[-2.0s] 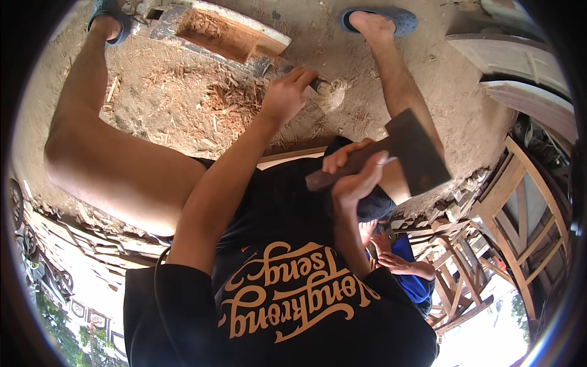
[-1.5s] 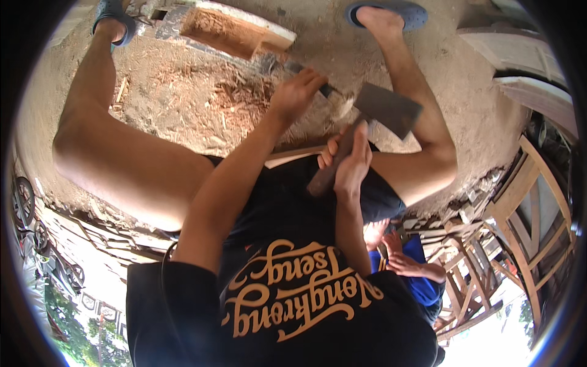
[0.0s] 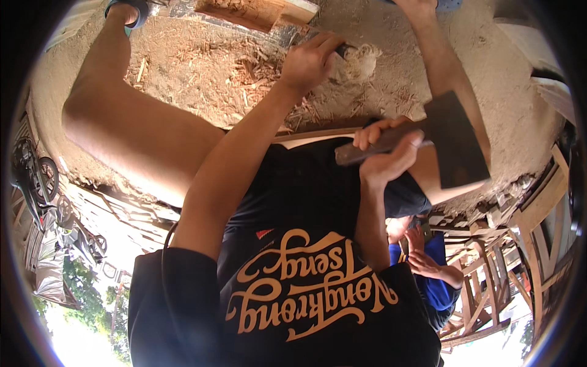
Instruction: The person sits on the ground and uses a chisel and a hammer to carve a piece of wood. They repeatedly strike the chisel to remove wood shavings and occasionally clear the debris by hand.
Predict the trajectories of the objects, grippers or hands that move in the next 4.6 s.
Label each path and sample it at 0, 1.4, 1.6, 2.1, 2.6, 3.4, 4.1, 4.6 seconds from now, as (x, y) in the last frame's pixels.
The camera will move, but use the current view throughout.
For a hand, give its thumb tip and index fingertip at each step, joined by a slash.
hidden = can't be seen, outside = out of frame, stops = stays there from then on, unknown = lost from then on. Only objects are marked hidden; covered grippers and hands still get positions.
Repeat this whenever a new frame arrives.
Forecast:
chisel with frayed handle: (330, 45) (331, 56) (342, 69) (281, 39) (289, 39) (282, 35) (261, 29) (266, 24)
wooden-handled hatchet (hammer): (418, 138) (381, 131) (403, 132) (360, 108) (359, 109) (353, 110) stops
left hand: (331, 60)/(341, 47) (330, 58)/(342, 48) (340, 72)/(352, 65) (302, 42)/(280, 38) (303, 40)/(290, 32) (300, 40)/(286, 27) (267, 8)/(265, 16) (254, 5)/(250, 12)
right hand: (421, 136)/(391, 121) (391, 122)/(365, 131) (414, 124)/(387, 128) (368, 94)/(351, 110) (363, 94)/(347, 110) (358, 91)/(339, 109) stops

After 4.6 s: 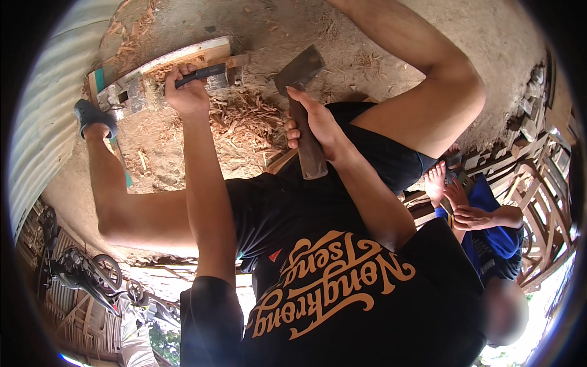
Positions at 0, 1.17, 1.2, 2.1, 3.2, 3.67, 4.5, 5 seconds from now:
chisel with frayed handle: (194, 76) (198, 74) (199, 74) (217, 44) (214, 49) (211, 48) (176, 71) (194, 82)
wooden-handled hatchet (hammer): (302, 106) (303, 109) (304, 108) hidden (138, 123) (58, 111) (327, 98) (316, 89)
left hand: (174, 70)/(175, 77) (186, 64)/(195, 67) (186, 64)/(196, 67) (225, 45)/(224, 55) (218, 46)/(220, 55) (216, 47)/(218, 56) (186, 57)/(195, 66) (210, 71)/(207, 77)

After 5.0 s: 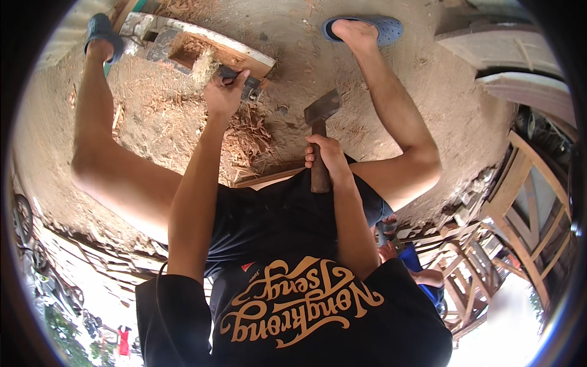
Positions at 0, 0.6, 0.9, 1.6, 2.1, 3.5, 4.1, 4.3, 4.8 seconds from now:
chisel with frayed handle: (226, 73) (219, 81) (213, 90) (218, 88) (272, 115) (292, 107) stops
wooden-handled hatchet (hammer): (319, 136) (307, 132) (305, 132) (302, 133) (316, 130) (337, 130) (329, 150) (366, 157) (367, 164)
left hand: (246, 74)/(238, 76) (232, 75)/(222, 72) (226, 78)/(221, 84) (234, 81)/(224, 80) (274, 103)/(279, 97) (313, 99)/(295, 103) (312, 101)/(293, 105) (312, 97)/(295, 104) (305, 92)/(291, 102)
right hand: (310, 137)/(310, 143) (294, 135)/(297, 147) (292, 136)/(297, 149) (291, 138)/(296, 151) (303, 135)/(304, 145) (331, 130)/(322, 138) (306, 160)/(308, 162) (333, 158)/(333, 161) (329, 160)/(329, 158)

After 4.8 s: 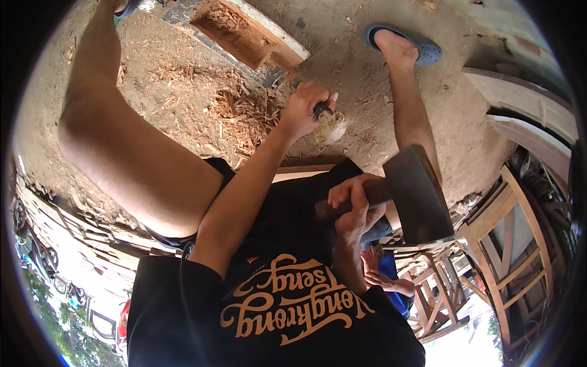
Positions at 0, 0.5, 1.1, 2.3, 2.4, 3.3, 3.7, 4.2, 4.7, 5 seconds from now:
chisel with frayed handle: (317, 106) (316, 104) (318, 107) (322, 100) (315, 105) (310, 107) (313, 100) (316, 98) (350, 101) (341, 93)
wooden-handled hatchet (hammer): (389, 194) (345, 162) (352, 165) (362, 171) (342, 160) (339, 142) (335, 135) (346, 135) (338, 144) (335, 138)
left hand: (337, 98)/(319, 105) (330, 96)/(322, 101) (333, 104)/(326, 106) (329, 100)/(331, 98) (325, 104)/(327, 103) (313, 112)/(317, 104) (291, 93)/(298, 75) (275, 74)/(282, 65) (276, 73)/(276, 65) (275, 72)/(276, 64)
right hand: (353, 181)/(353, 179) (325, 158)/(322, 161) (334, 160)/(330, 161) (344, 159)/(339, 163) (323, 159)/(320, 164) (329, 127)/(324, 132) (334, 117)/(328, 118) (342, 117)/(336, 114) (347, 124)/(340, 127) (343, 120)/(337, 125)

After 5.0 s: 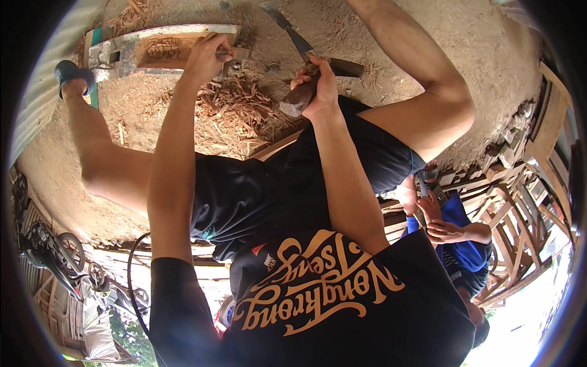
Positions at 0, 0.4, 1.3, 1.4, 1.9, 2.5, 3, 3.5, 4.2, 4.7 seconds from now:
chisel with frayed handle: (293, 36) (297, 36) (289, 37) (290, 37) (287, 37) (283, 39) (250, 48) (233, 58) (199, 56) (207, 50)
wooden-handled hatchet (hammer): (316, 81) (315, 83) (310, 82) (309, 82) (308, 82) (306, 82) (287, 82) (286, 68) (297, 66) (228, 56)
left hand: (229, 55)/(224, 48) (226, 55)/(222, 48) (214, 48)/(211, 42) (198, 44)/(194, 38) (225, 54)/(221, 50) (219, 52)/(217, 44) (229, 55)/(212, 27) (224, 60)/(223, 45) (213, 50)/(214, 44) (217, 43)/(221, 43)
right hand: (313, 59)/(311, 68) (312, 60)/(310, 68) (307, 59)/(303, 69) (306, 58)/(303, 68) (304, 58)/(301, 68) (300, 59)/(299, 71) (273, 64)/(274, 70) (259, 63)/(259, 68) (271, 73)/(274, 78) (212, 81)/(227, 81)

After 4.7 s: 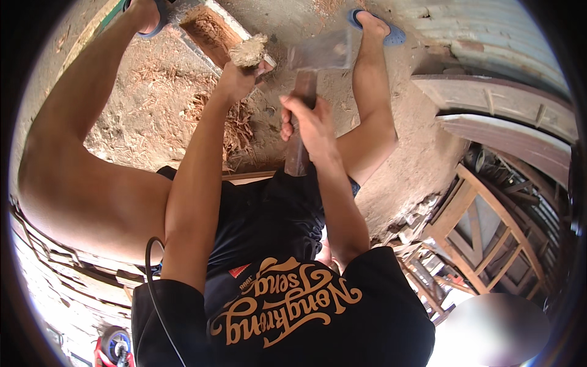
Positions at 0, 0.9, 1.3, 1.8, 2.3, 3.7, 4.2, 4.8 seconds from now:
chisel with frayed handle: (249, 64) (259, 64) (254, 59) (260, 60) (255, 57) (253, 52) stops
wooden-handled hatchet (hammer): (306, 90) (300, 34) (279, 60) outside (321, 25) (273, 40) outside outside
right hand: (283, 96)/(286, 103) (274, 55)/(281, 68) (265, 75)/(273, 81) unknown

